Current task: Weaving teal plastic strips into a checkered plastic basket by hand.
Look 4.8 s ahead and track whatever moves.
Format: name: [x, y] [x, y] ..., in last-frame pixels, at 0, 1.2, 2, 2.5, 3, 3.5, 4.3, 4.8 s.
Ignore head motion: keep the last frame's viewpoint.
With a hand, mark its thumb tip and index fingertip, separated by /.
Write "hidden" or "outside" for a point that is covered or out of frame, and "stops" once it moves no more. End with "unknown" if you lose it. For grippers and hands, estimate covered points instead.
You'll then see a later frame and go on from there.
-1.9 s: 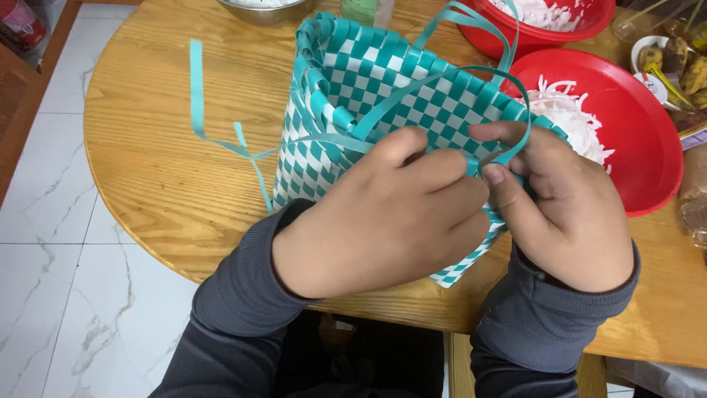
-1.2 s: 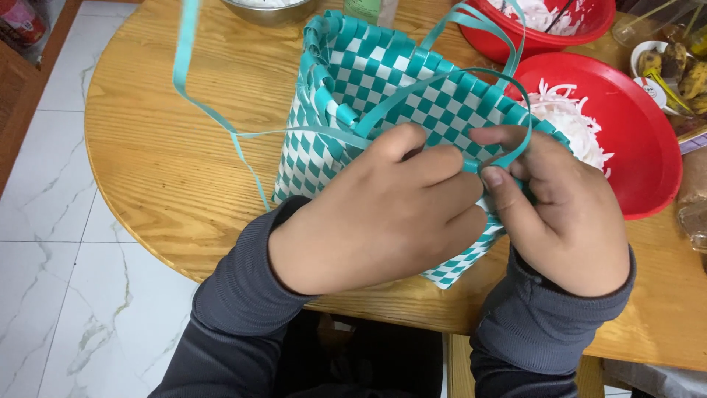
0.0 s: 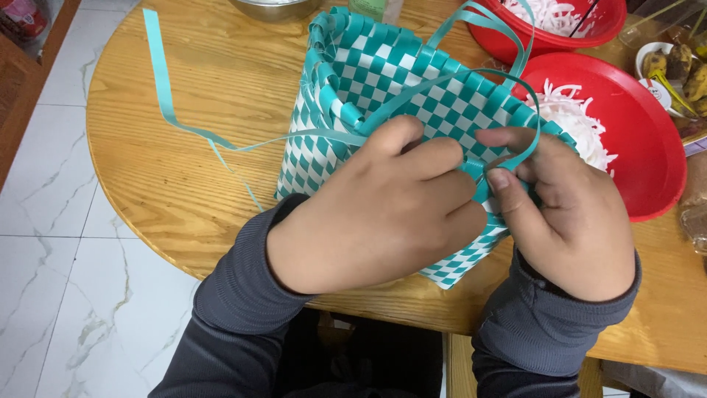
teal and white checkered woven basket: [405, 124] [427, 144] [423, 135] [419, 140] [416, 144] [414, 138] [414, 142] [430, 147]
long teal plastic strip: [254, 145] [261, 139] [413, 290] [391, 323] [415, 315] [379, 312] [444, 332] [289, 85]
left hand: [459, 173]/[432, 224] [447, 196]/[406, 183] [453, 190]/[458, 202] [451, 200]/[447, 237] [463, 186]/[450, 211] [456, 180]/[454, 211] [487, 208]/[510, 232] [257, 34]/[286, 30]
right hand: [499, 170]/[488, 137] [517, 162]/[500, 129] [480, 197]/[483, 163] [478, 213]/[473, 209] [477, 209]/[466, 177] [477, 204]/[464, 177] [479, 202]/[509, 210] [456, 195]/[472, 184]

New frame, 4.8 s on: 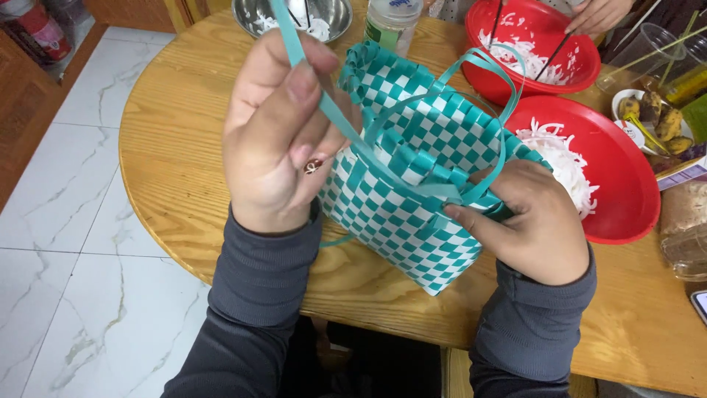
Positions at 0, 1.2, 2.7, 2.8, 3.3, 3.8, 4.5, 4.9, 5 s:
long teal plastic strip: [329, 107] [547, 117] [587, 148] [589, 147] [590, 150] [594, 152] [604, 146] stops
left hand: [311, 74]/[331, 72] [449, 190]/[449, 161] [437, 225]/[415, 214] [441, 221]/[420, 210] [450, 232]/[433, 214] [465, 222]/[434, 218] [440, 218]/[424, 224] [457, 223]/[459, 228] [444, 232]/[455, 228]
right hand: [448, 206]/[461, 197] [458, 201]/[476, 184] [469, 197]/[492, 182] [472, 193]/[491, 183] [481, 191]/[493, 178] [482, 190]/[496, 178] [476, 189]/[492, 183] [487, 190]/[511, 179] [486, 188]/[506, 177]

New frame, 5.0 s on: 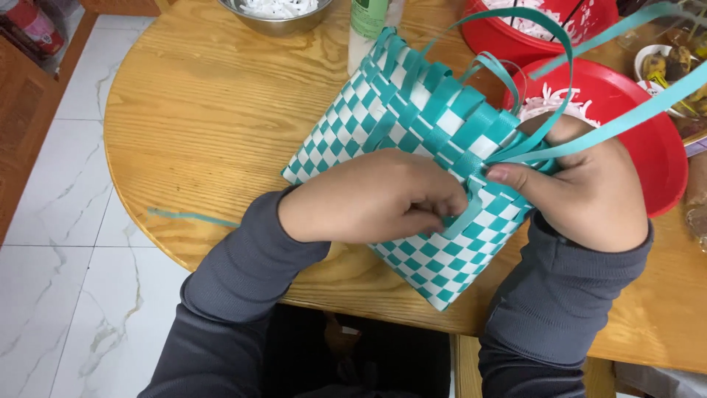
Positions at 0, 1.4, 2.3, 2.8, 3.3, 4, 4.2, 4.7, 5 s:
teal and white checkered woven basket: [422, 164] [423, 163] [423, 159] [420, 157] [417, 157] [412, 156] [411, 156] [409, 154] [411, 150]
long teal plastic strip: [630, 118] [614, 125] [601, 125] [596, 127] [589, 129] [585, 122] [581, 120] [578, 129] [572, 122]
left hand: [439, 225]/[452, 222] [466, 194]/[450, 192] [460, 187]/[448, 187] [447, 175]/[452, 191] [440, 165]/[446, 186] [453, 171]/[437, 189] [432, 163]/[431, 188] [459, 178]/[429, 189] [457, 171]/[432, 188]
right hand: [488, 172]/[511, 159] [491, 174]/[500, 159] [489, 171]/[505, 161] [488, 173]/[499, 162] [485, 175]/[497, 166] [480, 176]/[500, 166] [478, 172]/[497, 159] [485, 170]/[500, 164] [484, 156]/[502, 150]

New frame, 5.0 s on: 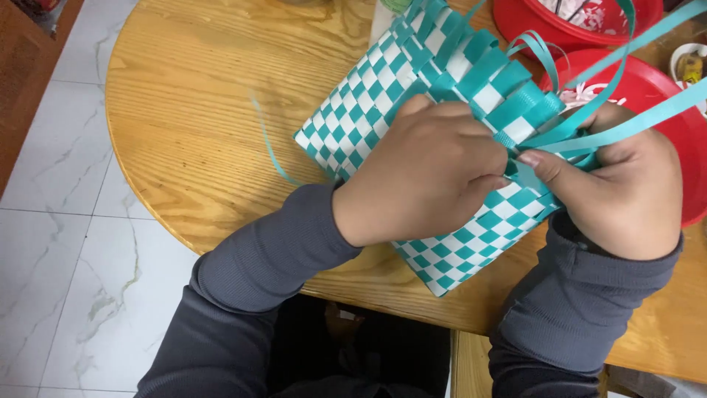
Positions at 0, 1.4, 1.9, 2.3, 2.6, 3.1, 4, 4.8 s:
teal and white checkered woven basket: [444, 142] [450, 148] [440, 152] [450, 149] [457, 141] [454, 161] [457, 164] [454, 145]
long teal plastic strip: [638, 124] [669, 99] [665, 92] [672, 105] [674, 103] [678, 107] [677, 108] [665, 98]
left hand: [499, 169]/[469, 187] [476, 216]/[456, 203] [459, 253]/[427, 240] [450, 246]/[409, 209] [449, 225]/[421, 213] [484, 228]/[490, 218] [498, 191]/[479, 212] [474, 158]/[447, 191]
right hand: [522, 153]/[544, 148] [532, 151]/[544, 142] [522, 142]/[533, 136] [537, 144]/[552, 143] [538, 142]/[560, 142] [542, 146]/[557, 138] [550, 149]/[564, 144] [536, 149]/[550, 150]

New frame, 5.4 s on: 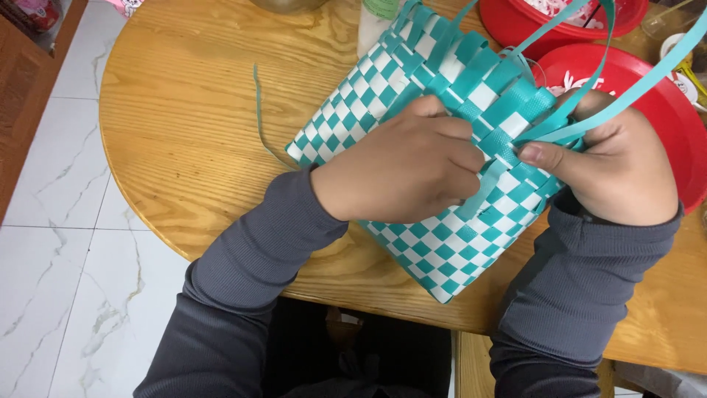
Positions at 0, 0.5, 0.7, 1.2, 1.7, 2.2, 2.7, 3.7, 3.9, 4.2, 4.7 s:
teal and white checkered woven basket: [436, 147] [432, 148] [430, 150] [426, 151] [425, 150] [420, 154] [421, 153] stops
long teal plastic strip: [635, 93] [620, 100] [596, 113] [591, 118] [594, 108] [594, 116] [594, 113] [601, 111] [620, 97] [641, 83] [642, 75]
left hand: [462, 162]/[435, 197] [469, 202]/[436, 199] [459, 193]/[432, 195] [470, 212]/[431, 199] [458, 191]/[443, 192] [433, 210]/[427, 207] [414, 175]/[421, 200] [435, 182]/[430, 194] [451, 171]/[430, 193] [437, 197]/[421, 187] [427, 231]/[395, 228]
right hand: [516, 150]/[527, 144] [522, 140]/[539, 142] [515, 140]/[528, 134] [515, 141]/[525, 130] [510, 146]/[520, 143] [506, 151]/[516, 148] [507, 151]/[512, 135] [511, 148]/[517, 143] [510, 146]/[517, 143] [505, 149]/[519, 152] [507, 146]/[524, 151]

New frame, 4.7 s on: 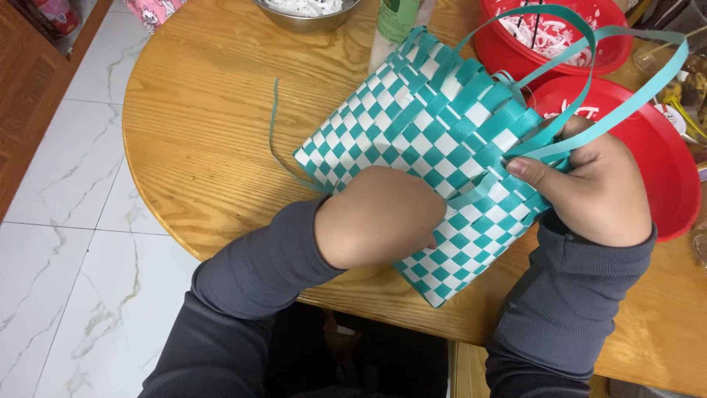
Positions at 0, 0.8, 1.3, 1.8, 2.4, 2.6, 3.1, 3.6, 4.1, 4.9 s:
teal and white checkered woven basket: [433, 163] [437, 157] [434, 154] [446, 156] [436, 196] [440, 199] [429, 193] [432, 191] [440, 184] [454, 186]
long teal plastic strip: [632, 104] [596, 146] [594, 140] [639, 112] [646, 129] [649, 139] [646, 171] [645, 167] [649, 126] [697, 216]
left hand: [432, 240]/[402, 235] [438, 235]/[433, 216] [433, 219]/[417, 222] [395, 214]/[389, 208] [400, 162]/[366, 165] [408, 171]/[393, 154] [417, 222]/[450, 123] [402, 223]/[474, 99] [464, 167]/[475, 125] [473, 161]/[502, 88]
right hand: [510, 162]/[526, 167] [514, 166]/[534, 158] [511, 168]/[526, 157] [517, 163]/[527, 160] [534, 203]/[543, 188] [535, 210]/[538, 187] [533, 216]/[535, 190] [538, 219]/[553, 188] [519, 221]/[542, 196] [631, 205]/[598, 178]

